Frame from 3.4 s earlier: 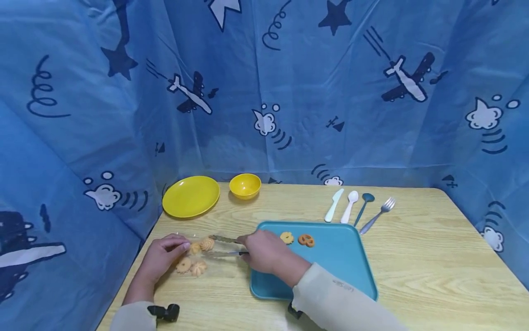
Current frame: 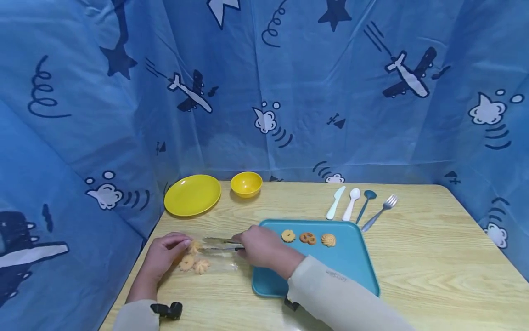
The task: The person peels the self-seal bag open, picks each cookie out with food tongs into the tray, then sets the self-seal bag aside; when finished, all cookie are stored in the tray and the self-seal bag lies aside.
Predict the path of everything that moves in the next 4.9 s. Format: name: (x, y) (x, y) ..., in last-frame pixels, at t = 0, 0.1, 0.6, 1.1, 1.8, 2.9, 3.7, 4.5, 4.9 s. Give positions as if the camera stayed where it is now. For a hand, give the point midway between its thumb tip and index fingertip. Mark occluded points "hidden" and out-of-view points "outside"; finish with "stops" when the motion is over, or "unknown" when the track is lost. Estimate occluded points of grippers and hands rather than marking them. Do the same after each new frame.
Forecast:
metal food tongs: (225, 245) (222, 244) (217, 245) (230, 243) (237, 246) (374, 245) (316, 252) (245, 253) (235, 254)
clear self-seal bag: (208, 256) (208, 256) (209, 255) (212, 254) (215, 253) stops
yellow star-shaped cookie: (195, 246) (195, 246) (196, 246) (208, 244) (216, 246) (345, 235) (346, 241) stops
right hand: (236, 243) (233, 244) (228, 243) (240, 242) (249, 243) (380, 248) (326, 251) (257, 248) (246, 248)

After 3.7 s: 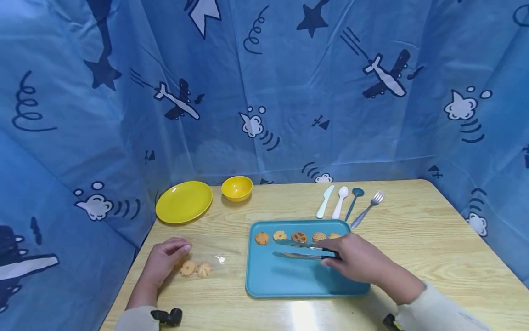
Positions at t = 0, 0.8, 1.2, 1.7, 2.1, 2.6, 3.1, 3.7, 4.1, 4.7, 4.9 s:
metal food tongs: (306, 250) (237, 256) (227, 257) (224, 258) (227, 257) (269, 252) (297, 254) (262, 249) (231, 254) (211, 258) (211, 258)
piped flower cookie: (203, 269) (203, 269) (203, 269) (201, 266) (205, 264) (242, 255) (270, 256) stops
right hand: (314, 249) (248, 249) (238, 251) (236, 253) (240, 251) (279, 248) (304, 252) (274, 246) (244, 249) (223, 252) (224, 253)

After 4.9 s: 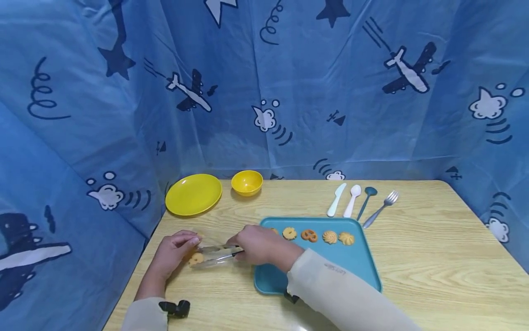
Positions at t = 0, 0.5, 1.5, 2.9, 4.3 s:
metal food tongs: (221, 253) (237, 252) (328, 247) (241, 244) (217, 239)
scalloped ring cookie: (196, 258) (214, 257) (294, 247) hidden (304, 250)
right hand: (233, 248) (250, 248) (332, 246) (256, 242) (230, 238)

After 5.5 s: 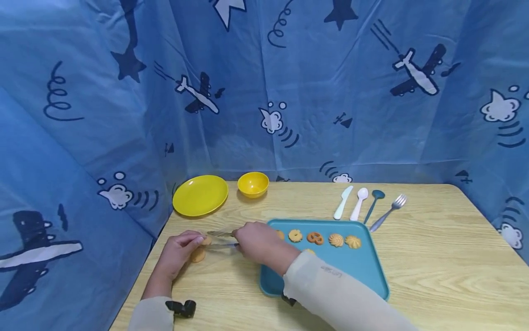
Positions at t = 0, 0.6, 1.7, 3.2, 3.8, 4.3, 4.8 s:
metal food tongs: (225, 239) (228, 242) (244, 250) (237, 246) (244, 245) (239, 245) (274, 240)
round orange notched cookie: (206, 240) (210, 242) (224, 252) (220, 250) (230, 251) (226, 252) (256, 245)
right hand: (238, 239) (242, 240) (257, 247) (253, 244) (261, 243) (257, 238) (290, 239)

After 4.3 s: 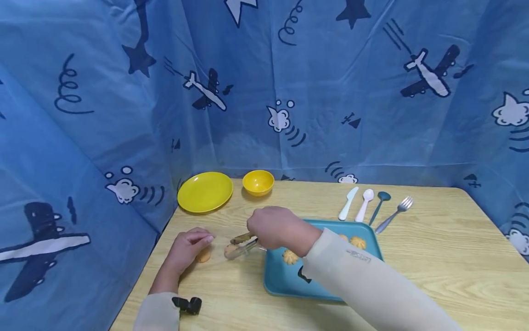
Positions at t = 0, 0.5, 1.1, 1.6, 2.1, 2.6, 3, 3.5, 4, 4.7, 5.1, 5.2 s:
metal food tongs: (245, 243) (280, 239) (360, 255) (293, 238) (238, 244) (224, 247) (224, 247) (248, 243) (297, 240) (380, 254) (391, 256) (404, 248)
round orange notched cookie: (231, 250) (262, 244) (335, 257) stops
round golden cookie: (203, 256) (203, 256) (203, 256) (203, 256) (203, 256) (203, 256) (206, 253) (228, 250) (272, 245) (353, 257) (354, 262) (354, 262)
right hand: (262, 237) (296, 238) (368, 257) (305, 239) (252, 240) (236, 242) (238, 244) (260, 240) (308, 240) (387, 257) (399, 259) (409, 251)

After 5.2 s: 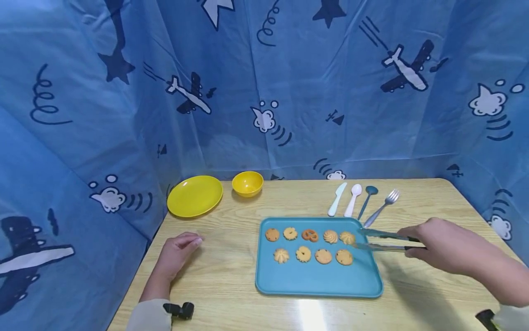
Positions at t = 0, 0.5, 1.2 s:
metal food tongs: (388, 241) (450, 225) (441, 230)
right hand: (394, 243) (456, 232) (446, 248)

